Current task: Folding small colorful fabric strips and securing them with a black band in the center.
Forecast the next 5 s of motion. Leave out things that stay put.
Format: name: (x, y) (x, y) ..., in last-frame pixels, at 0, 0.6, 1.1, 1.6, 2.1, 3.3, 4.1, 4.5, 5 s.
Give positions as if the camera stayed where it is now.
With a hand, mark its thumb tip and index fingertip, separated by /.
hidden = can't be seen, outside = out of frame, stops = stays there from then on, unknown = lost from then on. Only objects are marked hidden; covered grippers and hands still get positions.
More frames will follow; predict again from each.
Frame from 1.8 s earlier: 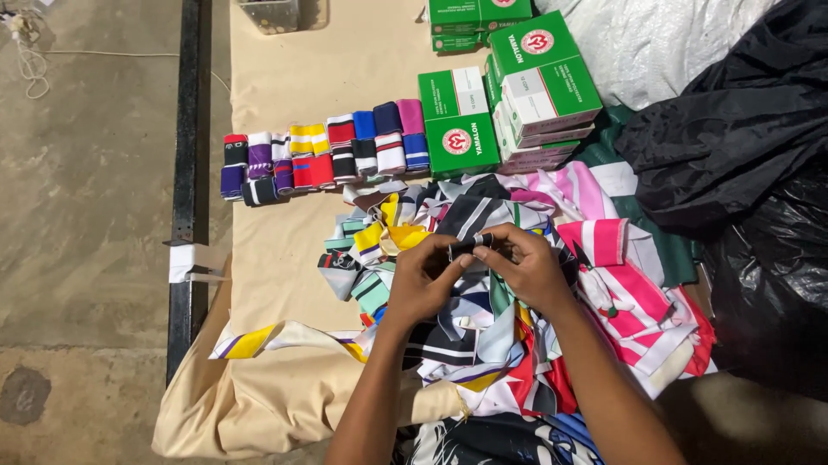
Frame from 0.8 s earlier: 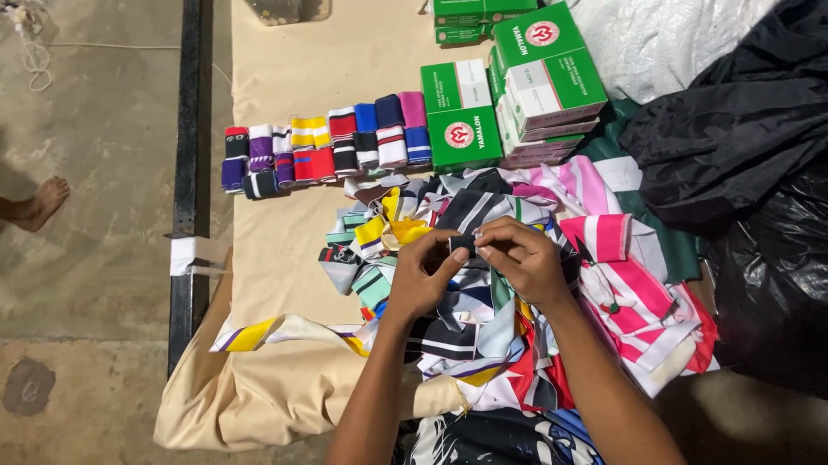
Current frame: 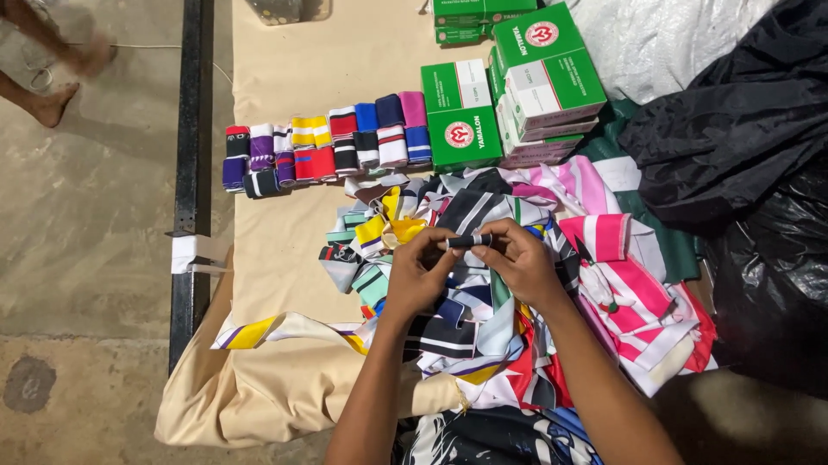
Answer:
left hand: (458, 250)/(458, 238) (452, 255)/(458, 236) (463, 248)/(463, 237) (465, 252)/(460, 241) (460, 251)/(461, 234) (467, 250)/(461, 206) (459, 244)/(465, 231) stops
right hand: (478, 248)/(481, 237) (486, 248)/(473, 249) (478, 247)/(476, 220) (482, 253)/(477, 238) (487, 246)/(484, 232) (477, 244)/(472, 230) (474, 247)/(471, 232) (475, 246)/(472, 234) (477, 252)/(476, 243)

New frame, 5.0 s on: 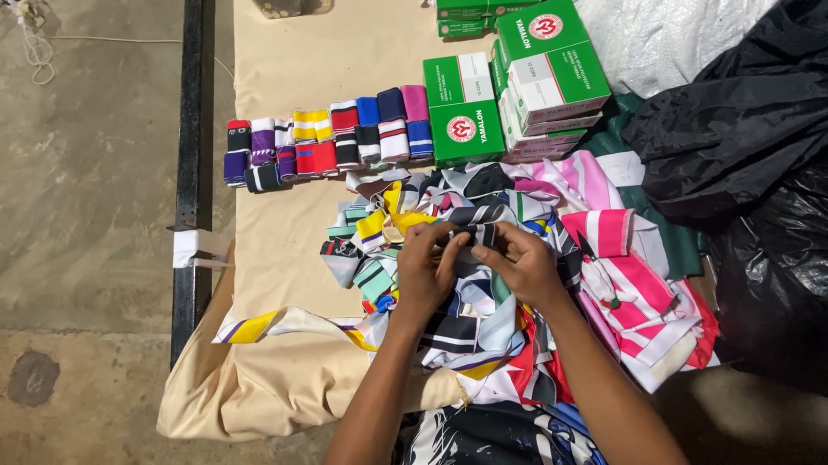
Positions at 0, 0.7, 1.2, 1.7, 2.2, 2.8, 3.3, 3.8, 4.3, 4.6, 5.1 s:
black and grey fabric strip with white stripes: (474, 236) (529, 197) (519, 193) (472, 215) (469, 226) (459, 227) (464, 225) (460, 229) stops
left hand: (464, 236)/(460, 229) (478, 260)/(474, 247) (493, 278)/(464, 294) (465, 229)/(459, 217) (453, 237)/(456, 218) (460, 236)/(452, 206) (455, 229)/(457, 219) (447, 228)/(455, 223) (448, 225)/(449, 220) stops
right hand: (477, 250)/(475, 240) (536, 213)/(530, 198) (526, 202)/(516, 183) (479, 230)/(477, 220) (481, 232)/(476, 215) (475, 227)/(472, 220) (472, 231)/(470, 215) (471, 225)/(465, 218) (463, 240)/(461, 195) (468, 237)/(459, 200) (468, 232)/(461, 226)

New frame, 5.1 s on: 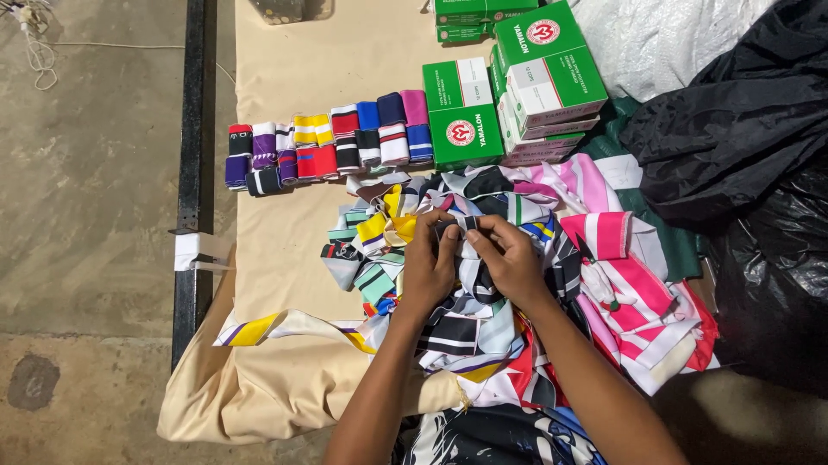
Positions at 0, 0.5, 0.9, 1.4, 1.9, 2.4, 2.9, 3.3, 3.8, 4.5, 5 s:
black and grey fabric strip with white stripes: (458, 226) (464, 230) (470, 243) (463, 232) (462, 227) (457, 230) (463, 226) (464, 235) (465, 230) (457, 231) (466, 238)
left hand: (447, 227)/(446, 217) (454, 238)/(452, 220) (457, 245)/(460, 229) (459, 233)/(451, 208) (453, 232)/(455, 221) (443, 229)/(450, 221) (452, 232)/(449, 216) (441, 234)/(450, 213) (457, 234)/(457, 223) (445, 232)/(448, 224) (454, 238)/(454, 221)
right hand: (470, 233)/(463, 227) (477, 236)/(472, 224) (486, 236)/(478, 226) (481, 237)/(474, 226) (478, 240)/(470, 224) (471, 229)/(456, 201) (476, 232)/(467, 224) (482, 235)/(468, 227) (492, 234)/(478, 210) (468, 239)/(461, 226) (493, 238)/(477, 232)

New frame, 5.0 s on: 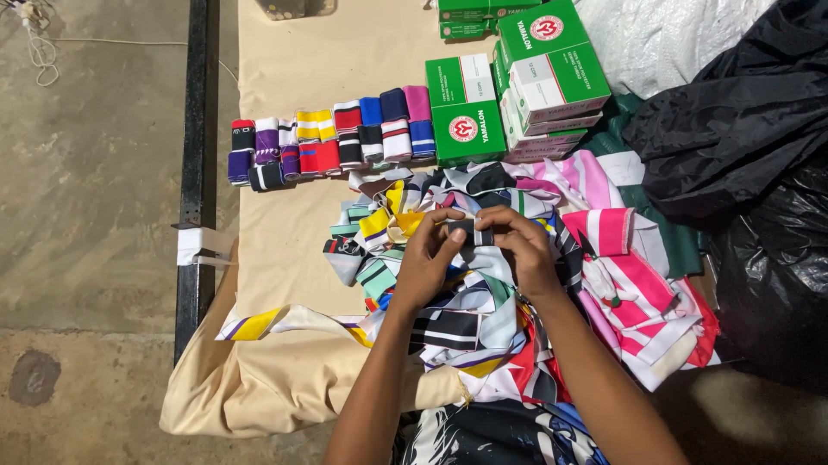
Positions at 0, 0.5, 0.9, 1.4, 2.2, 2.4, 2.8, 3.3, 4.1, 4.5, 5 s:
black and grey fabric strip with white stripes: (470, 232) (463, 225) (464, 224) (462, 226) (473, 232) (470, 227) (481, 223) (487, 227) (473, 221) (471, 228) (470, 221)
left hand: (458, 232)/(458, 215) (453, 226)/(457, 219) (451, 226)/(452, 217) (453, 229)/(455, 218) (455, 236)/(449, 218) (451, 233)/(447, 214) (483, 255)/(486, 242) (456, 226)/(474, 216) (470, 225)/(464, 217) (471, 227)/(464, 219) (470, 229)/(464, 210)
right hand: (497, 233)/(481, 227) (478, 233)/(471, 224) (472, 233)/(464, 225) (472, 233)/(464, 224) (482, 231)/(475, 216) (483, 228)/(475, 213) (496, 222)/(489, 206) (513, 224)/(496, 210) (491, 225)/(484, 200) (482, 232)/(472, 206) (485, 226)/(479, 213)

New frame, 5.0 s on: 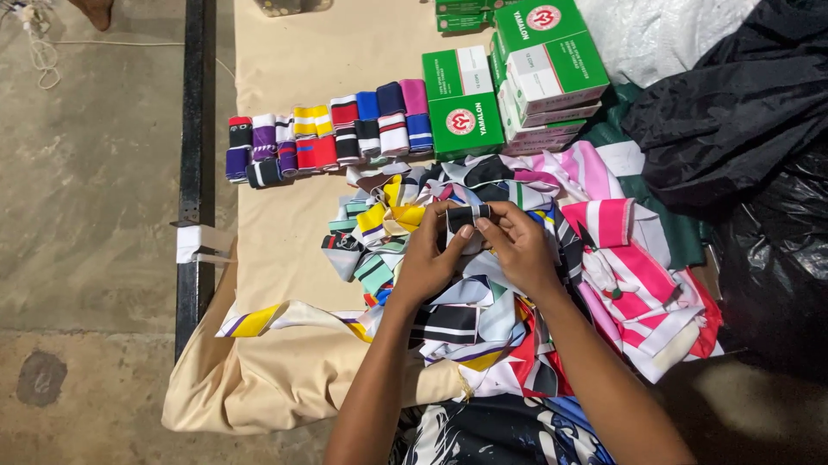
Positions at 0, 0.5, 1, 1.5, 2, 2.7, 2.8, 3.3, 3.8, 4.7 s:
left hand: (467, 225)/(461, 206) (458, 229)/(465, 218) (456, 229)/(464, 215) (437, 218)/(458, 202) (458, 225)/(462, 211) (452, 224)/(455, 213) (458, 230)/(458, 212) (453, 231)/(451, 210) (461, 229)/(458, 217) (466, 230)/(467, 220)

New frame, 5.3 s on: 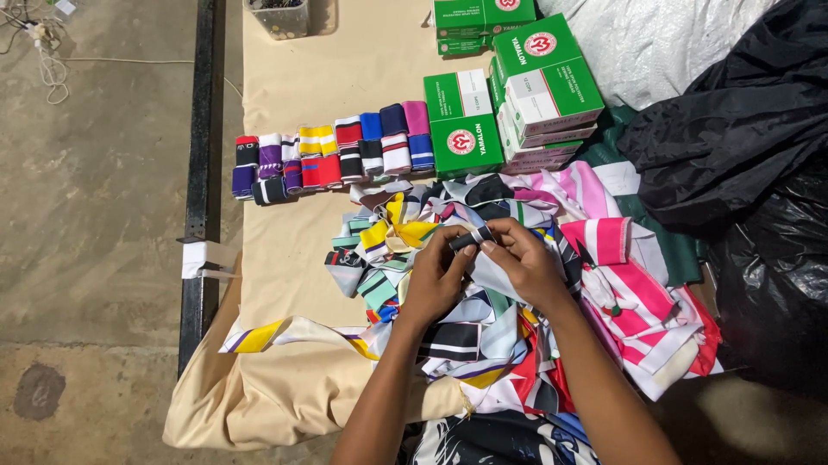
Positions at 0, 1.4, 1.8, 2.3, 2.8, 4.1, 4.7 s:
black and grey fabric strip with white stripes: (471, 239) (473, 236) (474, 236) (528, 208) (488, 230) (472, 236) (476, 238)
left hand: (467, 249)/(471, 235) (466, 237)/(467, 224) (466, 242)/(464, 226) (507, 295)/(499, 297) (481, 250)/(475, 226) (465, 238)/(469, 231) (465, 246)/(464, 226)
right hand: (491, 246)/(482, 230) (482, 239)/(474, 213) (483, 243)/(478, 235) (541, 217)/(536, 205) (499, 236)/(493, 226) (480, 240)/(476, 232) (489, 243)/(483, 229)

